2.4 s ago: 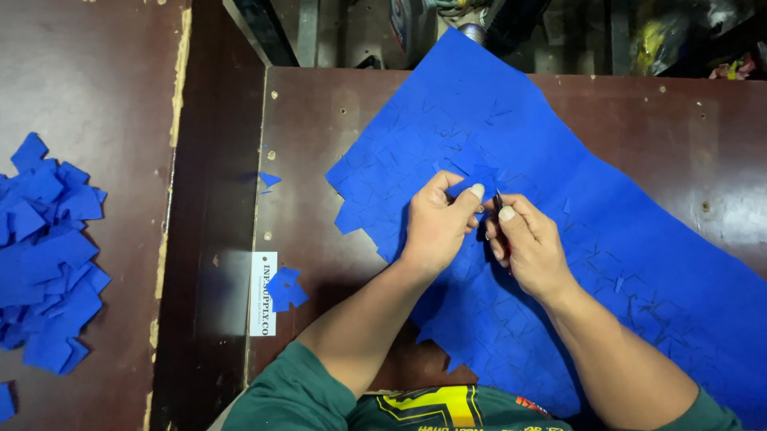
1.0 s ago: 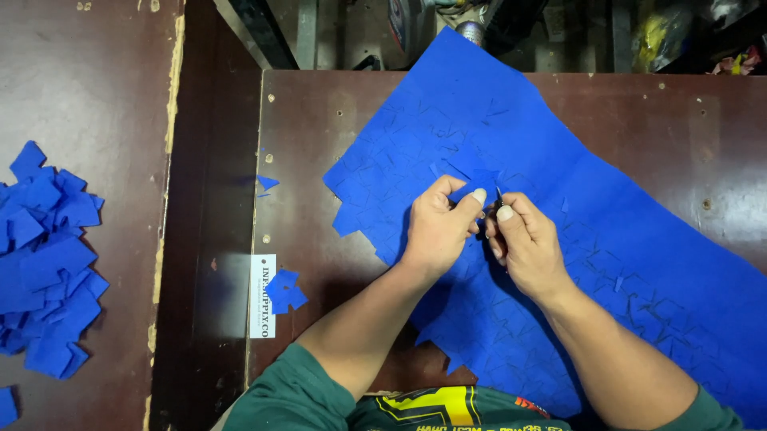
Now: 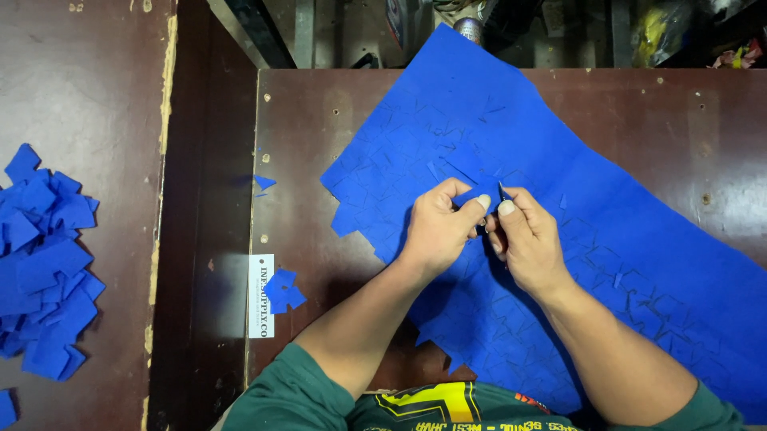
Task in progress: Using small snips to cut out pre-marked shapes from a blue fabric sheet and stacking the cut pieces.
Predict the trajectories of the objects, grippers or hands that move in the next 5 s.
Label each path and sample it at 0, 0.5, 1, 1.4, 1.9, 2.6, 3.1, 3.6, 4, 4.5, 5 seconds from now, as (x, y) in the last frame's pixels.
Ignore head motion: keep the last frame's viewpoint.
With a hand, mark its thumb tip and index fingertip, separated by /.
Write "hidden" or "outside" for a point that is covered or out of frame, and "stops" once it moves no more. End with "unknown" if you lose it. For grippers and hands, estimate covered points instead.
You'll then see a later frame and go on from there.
red-handled thread snips: (502, 217) (504, 216) (527, 213) (517, 217) (502, 227) (505, 224) (524, 204) (498, 234) (499, 230) (499, 227) (499, 223)
small blue fabric piece: (481, 196) (483, 198) (495, 202) (485, 189) (467, 183) (471, 186) (485, 205) (473, 194) (476, 196) stops
left hand: (485, 202)/(483, 207) (487, 205)/(486, 209) (487, 195)/(484, 193) (484, 199)/(481, 204) (467, 183)/(465, 190) (474, 188)/(465, 198) (490, 210)/(487, 207) (475, 190)/(469, 192) (479, 192)/(474, 198) stops
right hand: (503, 198)/(483, 205) (505, 199)/(484, 196) (512, 195)/(520, 189) (494, 207)/(508, 204) (505, 204)/(484, 197) (508, 202)/(492, 195) (495, 212)/(504, 189) (501, 210)/(481, 203) (501, 205)/(482, 200) (501, 206)/(482, 203) (500, 200)/(478, 202)

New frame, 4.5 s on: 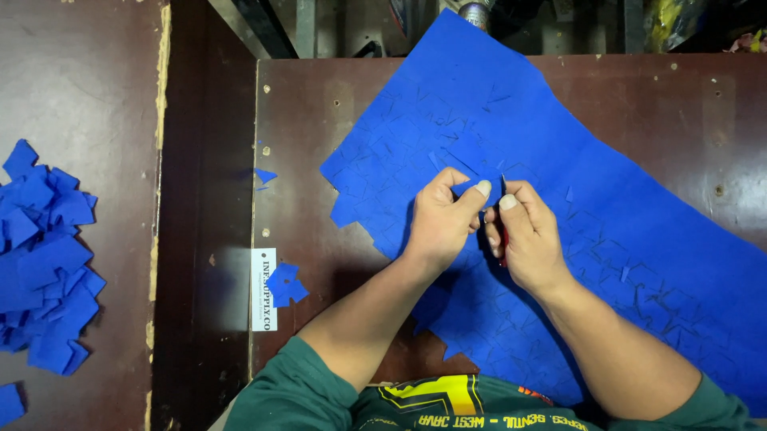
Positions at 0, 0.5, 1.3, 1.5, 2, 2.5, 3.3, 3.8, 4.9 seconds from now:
red-handled thread snips: (503, 219) (503, 215) (526, 203) (537, 199) (503, 225) (499, 224) stops
small blue fabric piece: (482, 189) (482, 189) (489, 206) (503, 194) (469, 169) (473, 173) (473, 174) (475, 174) (480, 182)
left hand: (485, 186)/(481, 194) (484, 185)/(480, 194) (494, 205)/(491, 207) (503, 209)/(491, 210) (461, 168)/(459, 170) (467, 170)/(467, 178) (468, 173)/(468, 181) (468, 175)/(468, 185) (475, 179)/(477, 190)
right hand: (506, 198)/(487, 195) (505, 192)/(483, 194) (507, 192)/(511, 177) (518, 184)/(528, 175) (503, 203)/(484, 189) (496, 200)/(476, 196) (494, 201)/(477, 203) (494, 200)/(478, 203) (498, 198)/(485, 207)

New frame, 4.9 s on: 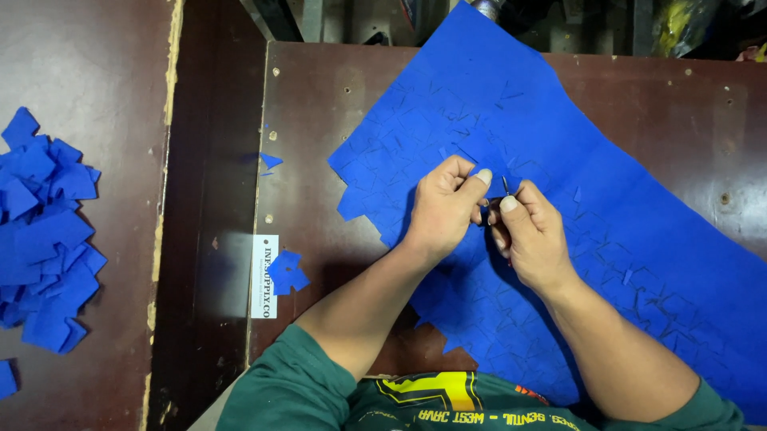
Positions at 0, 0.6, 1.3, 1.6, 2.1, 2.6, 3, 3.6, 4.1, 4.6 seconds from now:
red-handled thread snips: (507, 215) (507, 214) (522, 217) (537, 208) (526, 213) (506, 226) (502, 217) stops
small blue fabric piece: (490, 178) (494, 186) (497, 197) (517, 189) (491, 172) (492, 171) (494, 168) (500, 173) stops
left hand: (485, 175)/(487, 186) (486, 181)/(488, 197) (492, 191)/(492, 203) (505, 209)/(497, 211) (477, 175)/(475, 170) (478, 167)/(478, 170) (479, 169)/(481, 167) (486, 174)/(490, 171) stops
right hand: (507, 195)/(493, 204) (507, 195)/(492, 208) (531, 189)/(516, 184) (517, 188)/(525, 179) (538, 186)/(516, 164) (509, 204)/(487, 202) (502, 200)/(483, 205) stops

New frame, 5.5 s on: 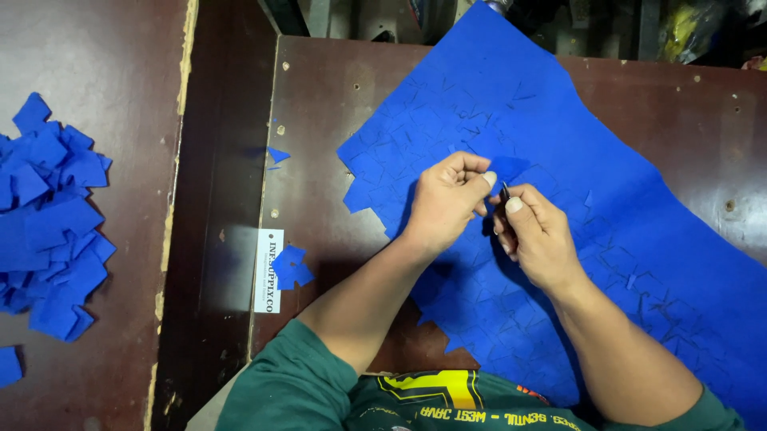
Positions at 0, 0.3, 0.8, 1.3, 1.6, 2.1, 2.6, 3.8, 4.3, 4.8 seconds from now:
left hand: (489, 177)/(494, 170) (488, 181)/(488, 179) (496, 177)/(494, 181) (495, 173)/(492, 181) (492, 170)/(490, 183) (496, 172)/(493, 185) (498, 178)/(496, 188) (483, 170)/(490, 171) (476, 172)/(477, 165) (488, 175)/(487, 172)

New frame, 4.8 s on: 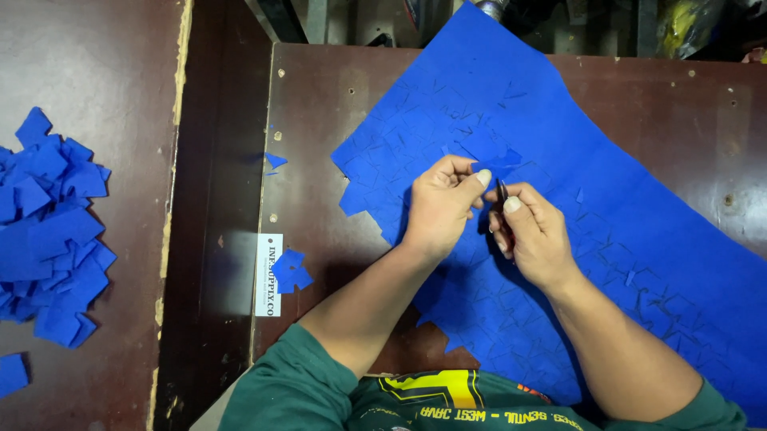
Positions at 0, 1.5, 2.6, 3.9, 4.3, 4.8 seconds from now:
red-handled thread snips: (505, 217) (504, 212) (502, 212) (502, 213) (502, 213) (519, 211)
small blue fabric piece: (494, 168) (490, 180) (491, 186) stops
left hand: (483, 175)/(483, 172) (485, 180)/(486, 180) (483, 179)/(485, 180) (485, 181)/(489, 188) (489, 183)/(492, 189) (481, 175)/(485, 181)
right hand: (508, 199)/(486, 198) (509, 195)/(489, 198) (507, 195)/(488, 199) (507, 195)/(490, 202) (509, 193)/(491, 203) (526, 186)/(505, 186)

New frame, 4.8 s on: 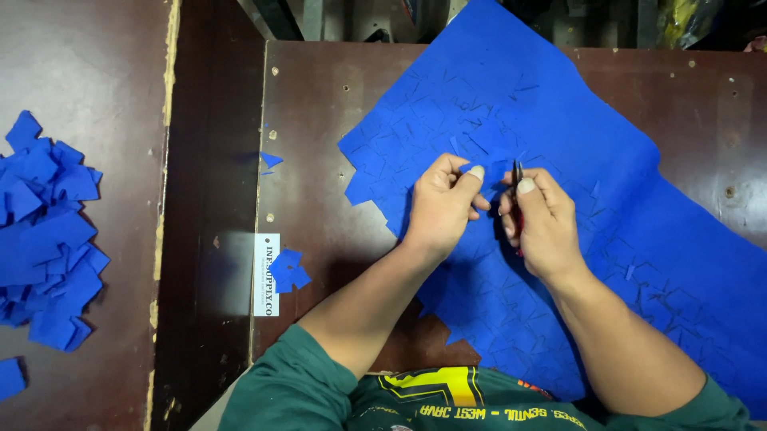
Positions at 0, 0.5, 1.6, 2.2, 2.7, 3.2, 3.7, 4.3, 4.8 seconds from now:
red-handled thread snips: (518, 206) (532, 200) (499, 207) stops
small blue fabric piece: (487, 182) (498, 204) (483, 176) (483, 174) (483, 177) (482, 173) (484, 174) (490, 182) (486, 183)
left hand: (478, 170)/(482, 177) (488, 191)/(498, 174) (472, 164)/(480, 162) (474, 163)/(474, 168) (476, 165)/(477, 173) (473, 160)/(476, 168) (476, 163)/(479, 171) (482, 169)/(484, 178) (474, 171)/(480, 183)
right hand: (524, 181)/(502, 181) (509, 187)/(521, 167) (502, 198)/(484, 190) (505, 188)/(482, 193) (504, 195)/(483, 193) (503, 193)/(482, 194) (502, 193)/(480, 196) (503, 188)/(488, 200) (506, 188)/(487, 195)

